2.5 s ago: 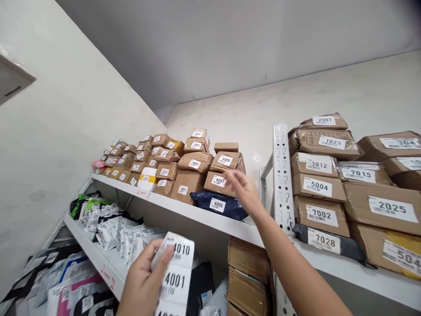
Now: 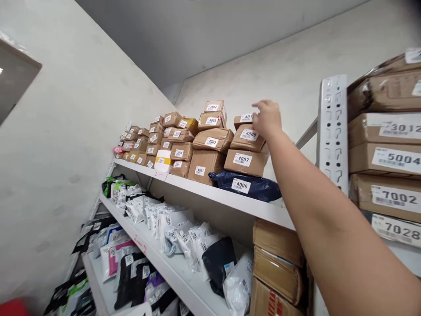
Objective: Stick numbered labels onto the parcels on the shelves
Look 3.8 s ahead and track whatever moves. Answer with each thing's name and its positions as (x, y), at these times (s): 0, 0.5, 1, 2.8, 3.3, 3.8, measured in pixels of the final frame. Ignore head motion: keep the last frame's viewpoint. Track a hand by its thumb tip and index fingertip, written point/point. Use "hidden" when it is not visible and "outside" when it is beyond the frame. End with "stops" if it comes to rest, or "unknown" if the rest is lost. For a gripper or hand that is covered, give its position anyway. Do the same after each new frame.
strip of numbered labels: hidden outside hidden hidden hidden (213, 292)
white label 4001: hidden outside hidden hidden hidden (220, 274)
white label 4002: hidden outside hidden hidden hidden (214, 289)
right hand: (255, 113)/(251, 105) outside unknown

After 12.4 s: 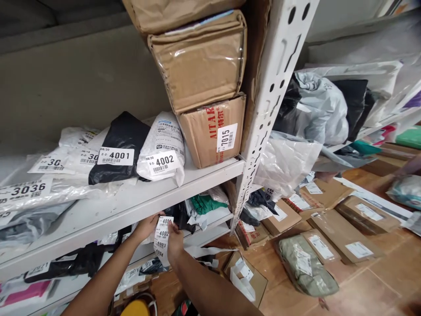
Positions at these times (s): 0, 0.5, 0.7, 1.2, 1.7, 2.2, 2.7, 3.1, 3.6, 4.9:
strip of numbered labels: (161, 241) (161, 235) (162, 240) (174, 252) (188, 253) (179, 237) (180, 243) (201, 252) (201, 235) (191, 230)
white label 4002: (162, 233) hidden hidden hidden (186, 235) (181, 224) (179, 222) hidden hidden hidden
white label 4003: (160, 245) (160, 237) (164, 237) (172, 249) (187, 248) (180, 234) (179, 233) (199, 238) (201, 221) (190, 220)
white label 4004: (159, 255) (160, 246) (162, 250) (173, 254) (189, 259) (184, 252) (181, 246) (201, 250) (200, 233) hidden
left hand: (158, 214)/(164, 216) (162, 211)/(163, 212) (164, 212)/(165, 213) (163, 212)/(163, 209) (169, 216)/(173, 210) (178, 217)/(178, 222) (173, 220)/(175, 221) (187, 211)/(185, 207) (188, 222)/(189, 216) (188, 216)/(188, 217)

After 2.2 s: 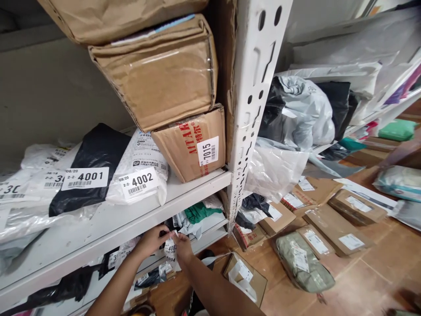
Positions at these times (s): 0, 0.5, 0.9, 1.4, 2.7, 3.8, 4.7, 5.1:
strip of numbered labels: (171, 251) (173, 257) (195, 265) (194, 246) (185, 241) (190, 249) (205, 253) (199, 240)
white label 4003: (171, 248) (171, 247) (191, 251) (193, 233) (183, 230) (184, 229) hidden hidden
white label 4004: (177, 267) (173, 261) (194, 263) (193, 244) hidden hidden (196, 219) (193, 216)
left hand: (169, 230)/(169, 234) (165, 232)/(167, 233) (179, 222)/(177, 216) (181, 233)/(182, 225) (181, 225)/(181, 227) (183, 225)/(182, 226) (196, 219)/(197, 217) (190, 212)/(194, 212)

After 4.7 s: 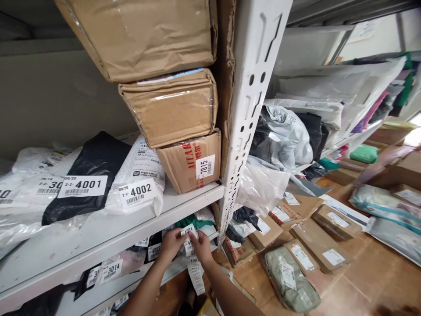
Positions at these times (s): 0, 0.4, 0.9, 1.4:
strip of numbered labels: (194, 268) (189, 254) (197, 249) (204, 243)
left hand: (188, 231)/(188, 229) (182, 224)/(185, 223) (182, 224)/(188, 222) unknown

